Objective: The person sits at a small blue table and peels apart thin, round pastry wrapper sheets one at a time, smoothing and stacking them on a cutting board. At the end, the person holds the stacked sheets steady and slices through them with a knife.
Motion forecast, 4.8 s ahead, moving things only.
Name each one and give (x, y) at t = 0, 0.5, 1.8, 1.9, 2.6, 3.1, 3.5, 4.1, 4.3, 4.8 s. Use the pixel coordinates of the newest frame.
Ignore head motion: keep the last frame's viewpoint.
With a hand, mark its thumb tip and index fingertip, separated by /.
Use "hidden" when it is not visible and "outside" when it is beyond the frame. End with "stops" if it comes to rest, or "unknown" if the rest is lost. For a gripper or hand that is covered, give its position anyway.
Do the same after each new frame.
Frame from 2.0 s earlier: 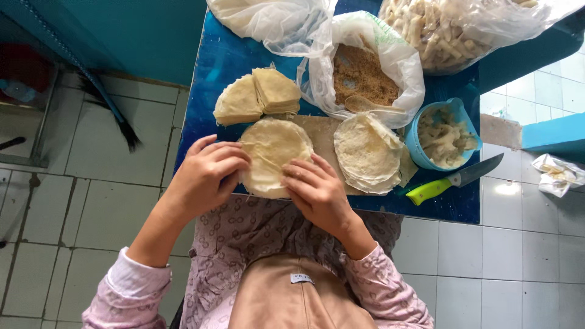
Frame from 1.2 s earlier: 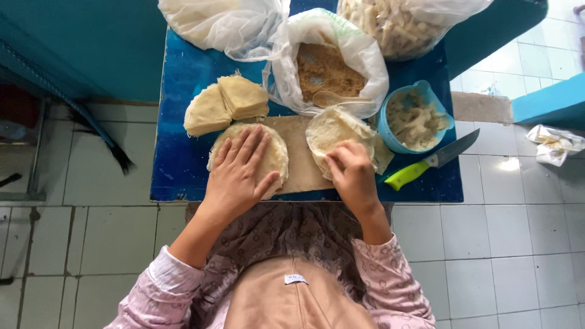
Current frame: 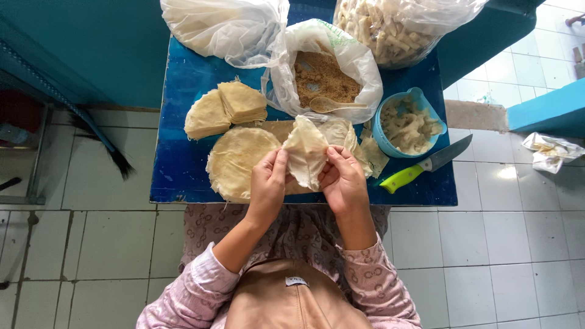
thin round pastry wrapper: (305, 153) (310, 165) (295, 148) (300, 148) (300, 150) (295, 159) (327, 187) (305, 200) (305, 191) (307, 196)
torn thin pastry wrapper: hidden hidden (361, 162) (364, 165) (336, 162) (352, 161) stops
left hand: (284, 152)/(298, 149) (308, 162)/(307, 154) (263, 122)/(267, 124) (272, 122)/(276, 124) (288, 118)/(289, 124) (267, 134)/(270, 131) (318, 207)/(312, 183) (283, 192)/(303, 188) (295, 203)/(306, 184) (295, 204)/(297, 188)
right hand: (332, 149)/(330, 147) (313, 163)/(315, 155) (404, 170)/(398, 160) (404, 170)/(397, 158) (326, 170)/(329, 162) (304, 199)/(320, 168) (349, 171)/(339, 168) (302, 217)/(311, 206) (303, 207)/(308, 199) (317, 202)/(318, 200)

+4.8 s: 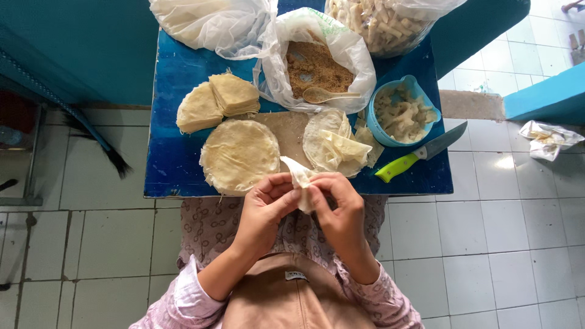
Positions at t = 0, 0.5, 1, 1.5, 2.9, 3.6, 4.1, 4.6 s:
thin round pastry wrapper: (303, 184) (296, 187) (291, 190) (225, 180) (173, 156) (183, 136) (189, 138) (189, 138)
thin round pastry wrapper: hidden hidden hidden (337, 168) (328, 135) stops
left hand: (292, 193)/(293, 178) (290, 191)/(297, 179) (293, 195)/(299, 184) (211, 184)/(223, 180) (200, 150)/(205, 151) (215, 134)/(204, 126) (250, 156)/(234, 124) (252, 160)/(231, 123)
right hand: (312, 190)/(313, 188) (324, 182)/(312, 172) (315, 179)/(310, 172) (374, 151)/(359, 145) (254, 146)/(256, 150) (263, 135)/(270, 137) (263, 136)/(269, 137) (332, 132)/(338, 133)

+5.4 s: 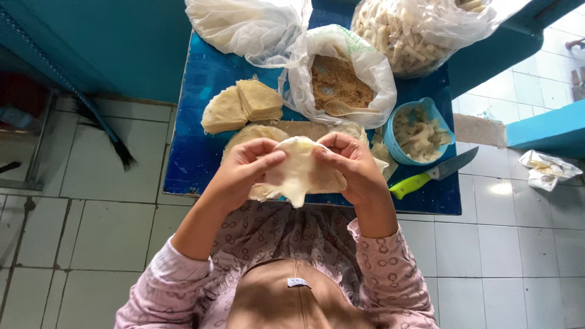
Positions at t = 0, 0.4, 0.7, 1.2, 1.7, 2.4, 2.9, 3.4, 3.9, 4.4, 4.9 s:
torn thin pastry wrapper: (358, 161) (358, 161) (358, 161) (358, 161) (358, 161) (380, 161) (329, 162) (336, 175) (349, 179) (310, 151) (249, 154)
thin round pastry wrapper: (298, 168) (267, 213) (260, 166) (257, 157) (266, 164) (266, 164) (266, 164) (266, 164) (266, 164) (266, 164) hidden
left hand: (279, 155)/(286, 151) (247, 188)/(246, 184) (247, 140)/(244, 137) (246, 132)/(242, 127) (289, 166)/(276, 133) (295, 169)/(285, 141) (310, 159)/(318, 160) (314, 165)/(317, 150) (316, 174)/(317, 156) (282, 150)/(281, 137) (233, 169)/(233, 161)
right hand: (321, 151)/(317, 147) (289, 183)/(284, 179) (278, 141)/(278, 141) (280, 136)/(283, 133) (310, 141)/(308, 135) (376, 157)/(373, 155) (348, 159)/(343, 157) (351, 161)/(329, 152) (364, 176)/(359, 159) (333, 137)/(333, 127) (282, 178)/(277, 167)

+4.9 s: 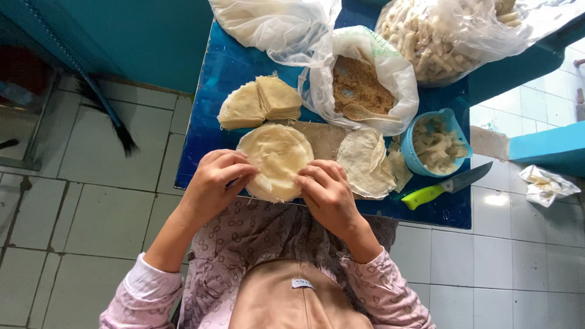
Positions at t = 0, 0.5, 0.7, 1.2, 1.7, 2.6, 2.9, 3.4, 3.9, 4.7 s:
thin round pastry wrapper: (366, 162) (366, 162) (366, 162) (366, 162) (366, 162) (366, 162) (366, 162) (366, 162) (371, 167) (364, 188)
left hand: (251, 176)/(252, 167) (242, 170)/(251, 163) (263, 159)/(258, 138) (279, 166)/(261, 134) (290, 179)/(267, 135) (269, 203)/(270, 193) (270, 195)/(267, 189) (306, 172)/(305, 141) (319, 191)/(314, 146) (353, 191)/(355, 184)
right hand: (301, 188)/(297, 178) (313, 163)/(314, 157) (300, 146)/(303, 143) (292, 142)/(296, 141) (311, 134)/(311, 130) (308, 167)/(310, 173) (309, 165)/(311, 170) (314, 169)/(320, 174) (357, 190)/(364, 187) (368, 186)/(359, 187)

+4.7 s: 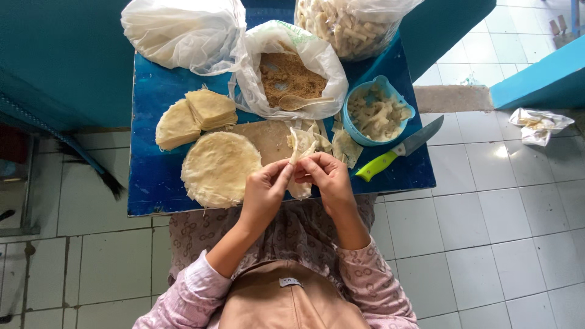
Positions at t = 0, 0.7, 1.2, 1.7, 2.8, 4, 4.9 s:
thin round pastry wrapper: (300, 163) (299, 164) (304, 164) (302, 152) (254, 172) (218, 156) (219, 163)
thin round pastry wrapper: hidden hidden hidden hidden (299, 128) (299, 128) (286, 159)
left hand: (291, 168)/(295, 162) (288, 163)/(287, 159) (295, 160)/(298, 153) (271, 145)/(279, 140) (194, 170)/(196, 154) (180, 147)/(175, 136) (282, 161)/(285, 143)
right hand: (306, 160)/(299, 163) (305, 166)/(303, 168) (307, 153)/(303, 153) (344, 143)/(335, 143) (282, 154)/(254, 151) (237, 145)/(240, 132) (292, 151)/(291, 148)

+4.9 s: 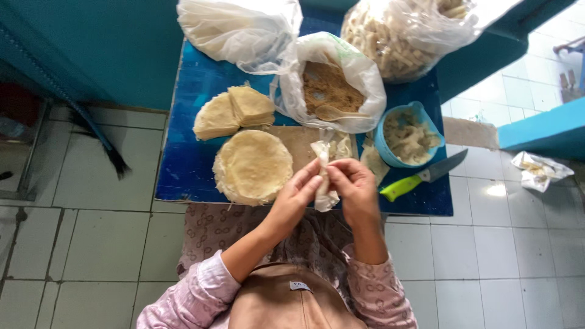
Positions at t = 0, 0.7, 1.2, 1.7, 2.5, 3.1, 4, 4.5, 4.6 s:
thin round pastry wrapper: (324, 175) (320, 180) (320, 174) (319, 175) (317, 179) (304, 199) (287, 215) (211, 219) (165, 221)
thin round pastry wrapper: hidden hidden hidden hidden hidden hidden hidden (293, 220) (313, 223)
left hand: (320, 177)/(323, 159) (308, 179)/(313, 172) (312, 183)/(317, 182) (315, 186)/(319, 186) (295, 183)/(301, 183) (301, 196)/(302, 185) (267, 215)/(279, 207) (160, 213)/(174, 208) (125, 211)/(139, 208)
right hand: (331, 168)/(329, 165) (324, 184)/(325, 182) (323, 186)/(325, 180) (326, 190)/(327, 182) (341, 180)/(337, 179) (321, 199)/(317, 185) (324, 192)/(321, 191) (316, 207)/(306, 201) (321, 207)/(313, 198)

